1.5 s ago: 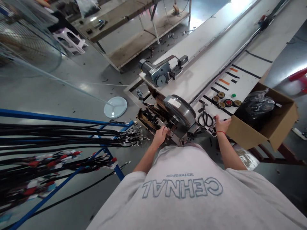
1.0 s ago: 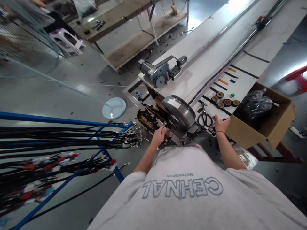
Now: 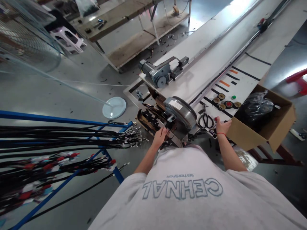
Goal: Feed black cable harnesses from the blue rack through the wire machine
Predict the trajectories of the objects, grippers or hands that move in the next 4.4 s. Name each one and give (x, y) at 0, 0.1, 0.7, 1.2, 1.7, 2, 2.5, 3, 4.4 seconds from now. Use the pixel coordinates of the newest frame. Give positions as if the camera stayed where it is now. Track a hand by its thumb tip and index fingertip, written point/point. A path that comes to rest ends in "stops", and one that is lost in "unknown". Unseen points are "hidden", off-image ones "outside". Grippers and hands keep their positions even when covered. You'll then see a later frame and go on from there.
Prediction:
black cable harness with connectors: (211, 83) (212, 83) (211, 83) (212, 80) (212, 81) (216, 76) (212, 75) (214, 77) (212, 76)
left hand: (166, 128)/(167, 133) (166, 130)/(167, 135) (160, 143)/(157, 148) (162, 135)/(160, 140) (167, 131)/(167, 135) (168, 131)/(168, 134) (170, 130)/(171, 131) (170, 130)/(171, 132) (165, 136)/(166, 137)

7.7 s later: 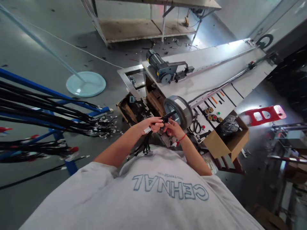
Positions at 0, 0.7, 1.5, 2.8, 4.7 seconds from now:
left hand: (163, 121)/(167, 119) (172, 129)/(164, 135) (174, 120)/(168, 131) (165, 126)/(163, 126) (165, 126)/(163, 128)
right hand: (165, 127)/(163, 125) (164, 129)/(167, 134) (168, 134)/(171, 139) (175, 132)/(167, 135) (191, 114)/(188, 121)

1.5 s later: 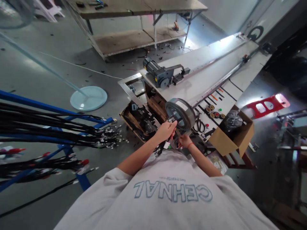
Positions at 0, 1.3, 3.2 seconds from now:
left hand: (177, 120)/(173, 131) (169, 127)/(167, 128) (169, 127)/(168, 129)
right hand: (173, 134)/(176, 140) (180, 132)/(173, 135) (194, 112)/(192, 120)

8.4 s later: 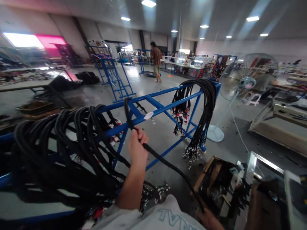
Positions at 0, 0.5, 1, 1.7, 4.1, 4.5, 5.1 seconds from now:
black cable harness with connectors: (150, 149) (164, 183) (218, 229) (211, 200) hidden outside outside
left hand: (140, 128)/(142, 131) (184, 179)/(179, 190) (244, 181)/(247, 190) (223, 216)/(204, 208) unknown

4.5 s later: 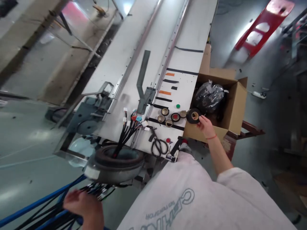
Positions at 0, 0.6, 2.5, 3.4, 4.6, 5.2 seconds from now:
black cable harness with connectors: (117, 152) (117, 152) (117, 152) (117, 152) (117, 152) (110, 177)
black tape roll: (193, 116) (58, 229) (120, 169) (115, 186) (117, 179) hidden
right hand: (198, 117)/(197, 117) outside/(58, 215) (112, 179)/(113, 178) (119, 189)/(118, 187) (109, 177)/(119, 173) (110, 184)/(119, 187)

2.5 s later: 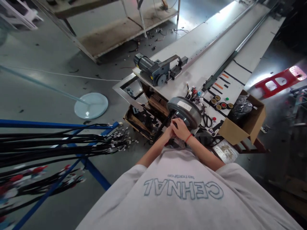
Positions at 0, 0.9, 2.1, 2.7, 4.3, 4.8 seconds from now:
black cable harness with connectors: (188, 98) (188, 98) (188, 98) (172, 123) hidden (178, 114)
black tape roll: (175, 123) (179, 130) (176, 127) hidden hidden hidden
grey sliding clamp with long metal arm: (214, 75) (214, 75) (214, 75) (214, 75) (218, 74) (198, 96)
right hand: (173, 125)/(172, 125) (184, 132)/(180, 132) (174, 122)/(177, 124) (180, 125)/(181, 131) (205, 76)/(209, 77) (199, 84)/(202, 91)

